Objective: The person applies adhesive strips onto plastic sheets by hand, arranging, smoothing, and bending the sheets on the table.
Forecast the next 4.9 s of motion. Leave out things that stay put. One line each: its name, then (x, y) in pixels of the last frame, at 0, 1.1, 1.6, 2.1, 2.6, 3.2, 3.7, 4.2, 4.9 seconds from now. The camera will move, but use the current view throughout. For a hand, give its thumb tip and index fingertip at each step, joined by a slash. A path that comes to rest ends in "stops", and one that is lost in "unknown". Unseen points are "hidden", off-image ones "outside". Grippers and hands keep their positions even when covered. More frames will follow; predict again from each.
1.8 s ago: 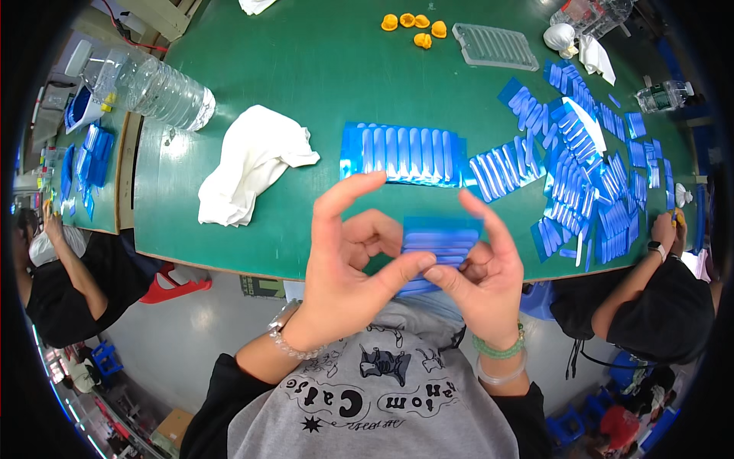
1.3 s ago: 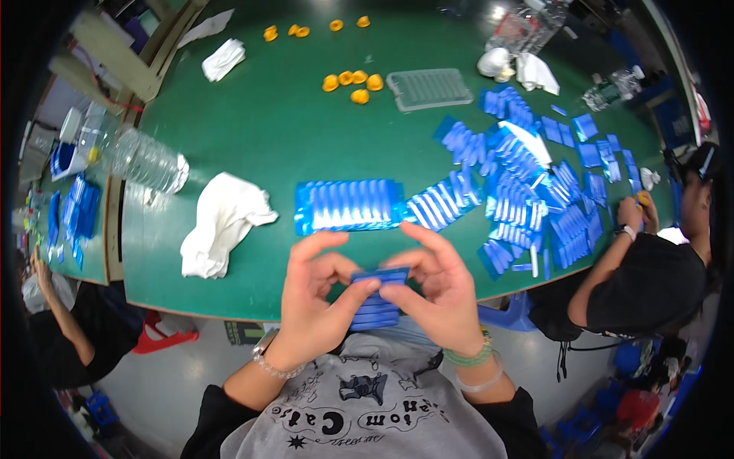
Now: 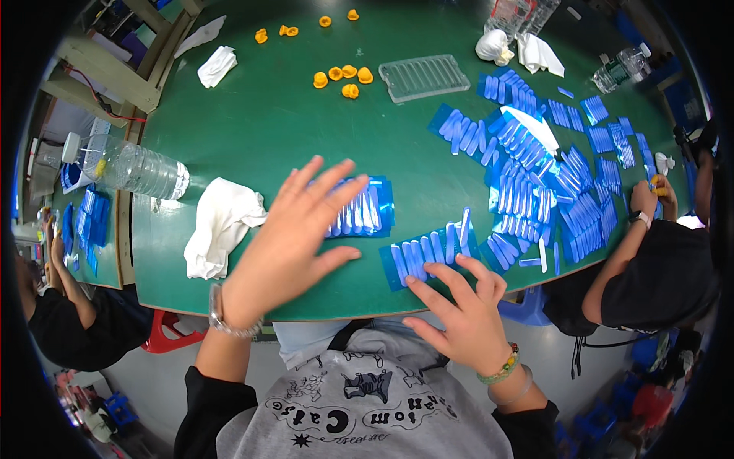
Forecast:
blue plastic sheet with strips: (428, 255) (407, 290) (382, 282) (376, 286) (374, 314) stops
blue adhesive strip: (464, 226) (459, 285) (474, 257) stops
blue adhesive strip: hidden (435, 290) (410, 290) (402, 295) (385, 335) (377, 336) (375, 345) stops
left hand: (350, 263)/(368, 192) (391, 320)/(414, 298) (371, 357)/(381, 333) (396, 334)/(372, 282) (366, 362)/(340, 298) (370, 363)/(347, 299) (369, 361)/(336, 291) (366, 352)/(339, 294) (368, 355)/(346, 301)
right hand: (414, 320)/(418, 284) (455, 308)/(465, 281) (422, 318)/(434, 290) (410, 338)/(425, 300) (402, 336)/(408, 322) (399, 338)/(408, 338) (395, 344)/(405, 345) stops

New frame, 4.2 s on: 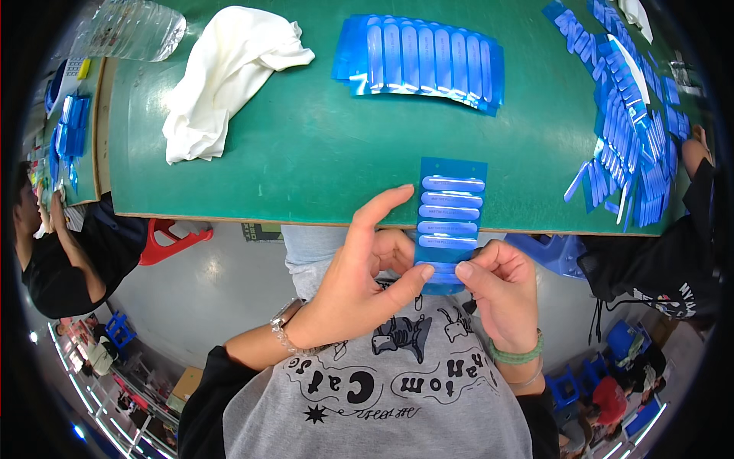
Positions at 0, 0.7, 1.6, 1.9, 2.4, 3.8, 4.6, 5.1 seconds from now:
blue plastic sheet with strips: (448, 225) (449, 229) (451, 226) (450, 235) (454, 246) (491, 199) (492, 156) (553, 154)
blue adhesive strip: (576, 181) (576, 181) (576, 181) (576, 181) (576, 181) hidden (536, 225) (579, 186)
left hand: (422, 277)/(400, 189) (422, 280)/(409, 201) (429, 277)/(403, 202) (430, 277)/(396, 198) (431, 274)/(398, 191) (482, 190)/(412, 84) (485, 154)/(474, 93) (528, 231)/(537, 192)
right hand: (461, 267)/(472, 270) (460, 272)/(470, 271) (451, 271)/(480, 246) (450, 272)/(481, 253) (458, 279)/(493, 256) (496, 230)/(561, 142) (523, 249)/(544, 221) (529, 245)/(581, 207)

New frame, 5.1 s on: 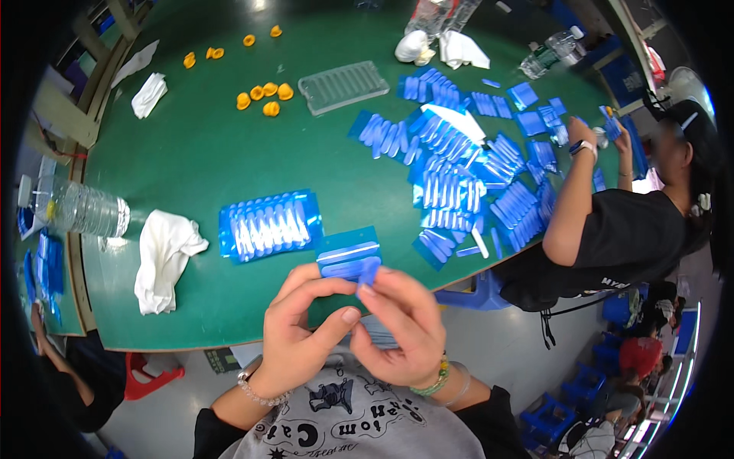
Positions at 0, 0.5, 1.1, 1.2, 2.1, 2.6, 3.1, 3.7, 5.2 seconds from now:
blue plastic sheet with strips: (350, 259) (353, 284) (347, 255) (345, 253) (345, 243) (339, 252) (277, 234) (280, 235) hidden
stack of blue plastic sheets: (270, 225) (270, 225) (270, 225) (270, 225) (270, 225) (270, 225) (270, 225) (282, 230) (294, 245)
blue adhesive strip: (367, 274) (363, 302) (368, 281) (359, 276) (349, 260) hidden hidden hidden hidden
left hand: (354, 313)/(351, 287) (344, 318)/(338, 308) (350, 308)/(329, 229) (351, 308)/(326, 223) (344, 286)/(322, 223) (345, 291)/(315, 239) (260, 284)/(200, 225) (254, 260)/(256, 204) (274, 269)/(240, 209)
right hand: (358, 321)/(365, 289) (392, 303)/(416, 260) (401, 266)/(399, 267) (395, 264)/(394, 266) (394, 258)/(417, 225) (357, 289)/(372, 222) (304, 244)/(288, 211) (298, 252)/(277, 203) (324, 266)/(323, 193)

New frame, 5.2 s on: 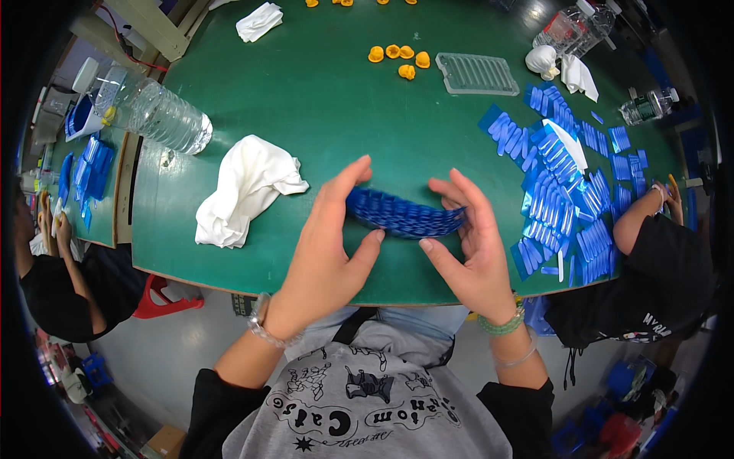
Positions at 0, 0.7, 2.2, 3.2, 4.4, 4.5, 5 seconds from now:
stack of blue plastic sheets: (405, 216) (412, 220) (392, 220) (442, 195) (454, 189) (446, 189) (444, 197)
left hand: (376, 235)/(366, 162) (375, 239)/(397, 149) (378, 235)/(371, 188) (437, 207)/(385, 125) (437, 226)/(382, 145) stops
right hand: (429, 245)/(452, 173) (429, 241)/(449, 173) (402, 236)/(405, 206) (452, 204)/(449, 182) (456, 226)/(449, 187) (457, 227)/(449, 190) (454, 233)/(447, 195)

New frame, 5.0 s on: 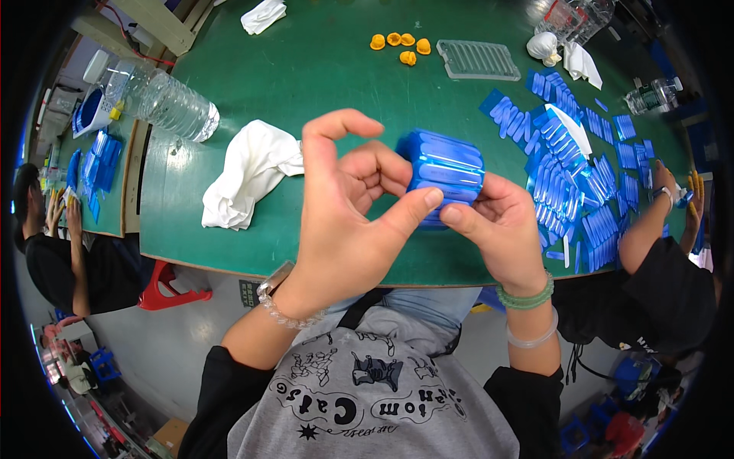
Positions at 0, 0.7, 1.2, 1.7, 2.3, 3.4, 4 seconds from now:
stack of blue plastic sheets: (443, 174) (460, 170) (468, 206) (541, 198) (615, 88) (638, 106) (629, 99)
left hand: (431, 197)/(375, 121) (443, 214)/(391, 133) (479, 226)/(418, 105) (540, 194)/(559, 136) (609, 83)/(612, 72) (617, 87)/(636, 62) (424, 226)/(445, 172)
right hand: (452, 208)/(445, 171) (459, 213)/(457, 174) (485, 244)/(484, 198) (571, 230)/(566, 200) (633, 102)/(628, 92) (652, 118)/(649, 102) (551, 212)/(559, 172)

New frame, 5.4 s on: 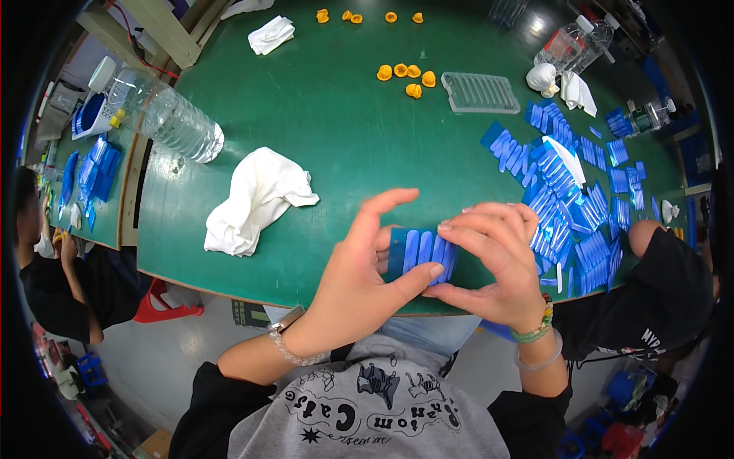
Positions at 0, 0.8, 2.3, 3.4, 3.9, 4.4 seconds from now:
blue plastic sheet with strips: (421, 256) (430, 254) (446, 232) (434, 249) (449, 229) (447, 242)
blue adhesive strip: (548, 282) (548, 282) (548, 282) hidden (560, 280) (468, 258)
left hand: (433, 271)/(409, 196) (439, 271)/(420, 203) (442, 223)/(402, 153) (426, 241)/(406, 199) (444, 253)/(433, 202) (435, 273)/(434, 209)
right hand: (437, 290)/(446, 235) (439, 289)/(456, 239) (456, 223)/(467, 233) (535, 270)/(550, 255) (572, 270)/(577, 261) (483, 272)/(508, 171)

